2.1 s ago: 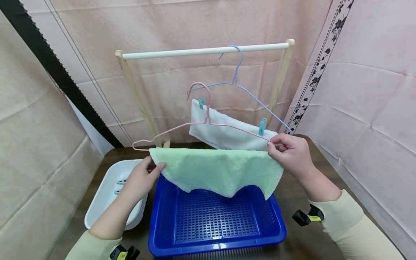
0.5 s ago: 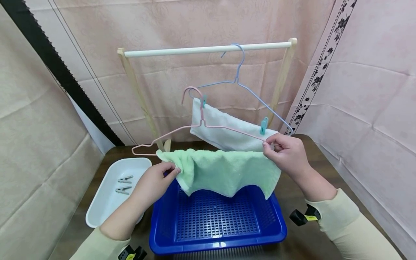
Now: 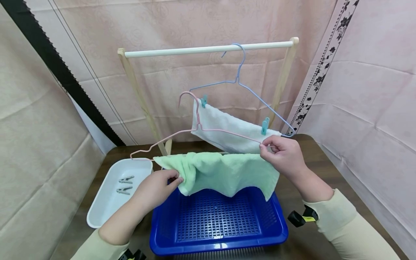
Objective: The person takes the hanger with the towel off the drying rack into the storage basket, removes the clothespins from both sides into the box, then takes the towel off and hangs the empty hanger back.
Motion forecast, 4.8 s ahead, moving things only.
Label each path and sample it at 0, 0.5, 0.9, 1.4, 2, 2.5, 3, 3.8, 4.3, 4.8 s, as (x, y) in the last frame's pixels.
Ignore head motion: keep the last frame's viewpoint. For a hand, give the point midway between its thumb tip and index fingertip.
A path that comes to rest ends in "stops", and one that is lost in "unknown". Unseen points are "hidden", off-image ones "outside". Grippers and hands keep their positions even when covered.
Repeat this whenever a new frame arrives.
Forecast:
pink wire hanger: (200, 131) (200, 131) (201, 126) (201, 129) (201, 129) (201, 129) (201, 126) (202, 123) (202, 122) (200, 126)
left hand: (177, 183) (179, 191) (180, 192) (174, 185) (149, 164) (157, 162) (172, 172) (180, 194) (179, 200) (178, 179)

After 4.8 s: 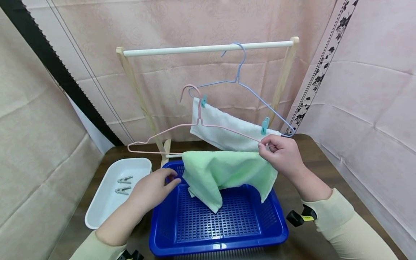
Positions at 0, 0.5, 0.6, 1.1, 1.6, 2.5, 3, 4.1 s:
green towel: (224, 172) (224, 173) (224, 173) (223, 174) (221, 175) (215, 202) stops
pink wire hanger: (200, 126) (198, 129) (196, 129) (194, 130) (196, 126) (202, 121) (204, 120) (219, 104)
left hand: (178, 180) (179, 163) (179, 162) (181, 165) (180, 174) (179, 188) (173, 182) (141, 109)
right hand: (259, 147) (259, 149) (258, 149) (257, 149) (258, 147) (261, 145) (263, 144) (276, 132)

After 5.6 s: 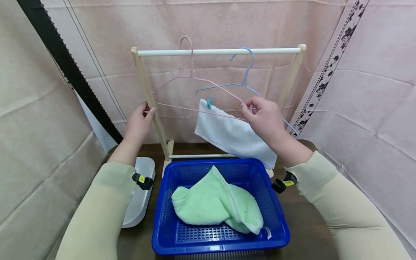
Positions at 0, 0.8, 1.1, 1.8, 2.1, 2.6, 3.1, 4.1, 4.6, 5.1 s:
blue wire hanger: (244, 86) (244, 86) (244, 86) (244, 86) (244, 86) (244, 86) (244, 85) (248, 86) (253, 79) (267, 75)
white towel: (235, 136) (235, 136) (235, 136) (235, 136) (235, 136) (235, 136) (238, 135) (249, 139) (254, 132) (261, 132)
teal clothespin: (209, 103) (209, 103) (209, 103) (209, 103) (209, 103) (209, 103) (210, 103) (216, 108) (221, 98) (228, 94)
teal clothespin: (271, 130) (271, 130) (271, 130) (271, 130) (271, 130) (271, 130) (270, 129) (281, 126) (286, 120) (299, 122)
right hand: (242, 106) (239, 115) (240, 116) (251, 117) (262, 115) (280, 112) (278, 120) (284, 112) (291, 107) (307, 108)

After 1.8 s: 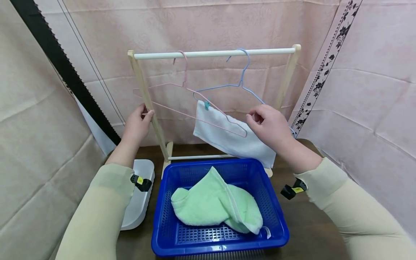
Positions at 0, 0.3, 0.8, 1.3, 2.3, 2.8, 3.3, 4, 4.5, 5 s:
blue wire hanger: (240, 87) (240, 87) (240, 87) (240, 86) (245, 86) (249, 79) (262, 75) (293, 98) (317, 114) (327, 132)
white towel: (235, 136) (235, 136) (235, 136) (235, 135) (246, 139) (251, 132) (258, 132) (287, 153) (309, 164) (320, 174)
teal clothespin: (207, 105) (207, 105) (207, 105) (207, 104) (213, 109) (218, 99) (225, 95) (246, 121) (266, 132) (270, 147)
teal clothespin: (266, 131) (266, 131) (266, 131) (267, 129) (277, 125) (281, 120) (294, 121) (332, 140) (358, 154) (372, 165)
right hand: (247, 117) (259, 115) (276, 111) (275, 120) (280, 111) (287, 107) (302, 107) (344, 131) (373, 149) (386, 162)

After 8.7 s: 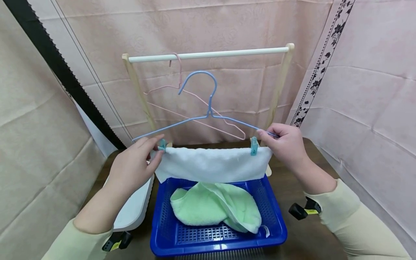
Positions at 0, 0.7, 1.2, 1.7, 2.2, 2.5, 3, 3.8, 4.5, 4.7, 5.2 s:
teal clothespin: (162, 145) (164, 148) (165, 151) (165, 153) (162, 153) (162, 153) (160, 152) (158, 150) (156, 148) (157, 148) (149, 147)
left hand: (161, 145) (163, 150) (164, 151) (162, 154) (159, 153) (158, 152) (156, 151) (151, 147) (146, 146) (147, 145) (142, 143)

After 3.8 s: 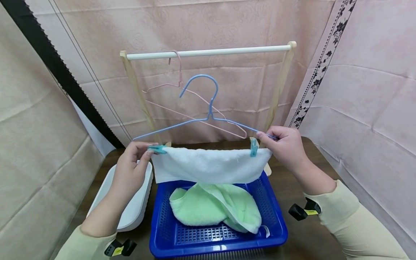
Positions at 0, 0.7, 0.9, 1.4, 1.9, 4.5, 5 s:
teal clothespin: (157, 149) (155, 147) (157, 148) (148, 147) (139, 153) hidden hidden
left hand: (150, 147) (145, 146) (146, 145) (141, 143) (139, 150) unknown

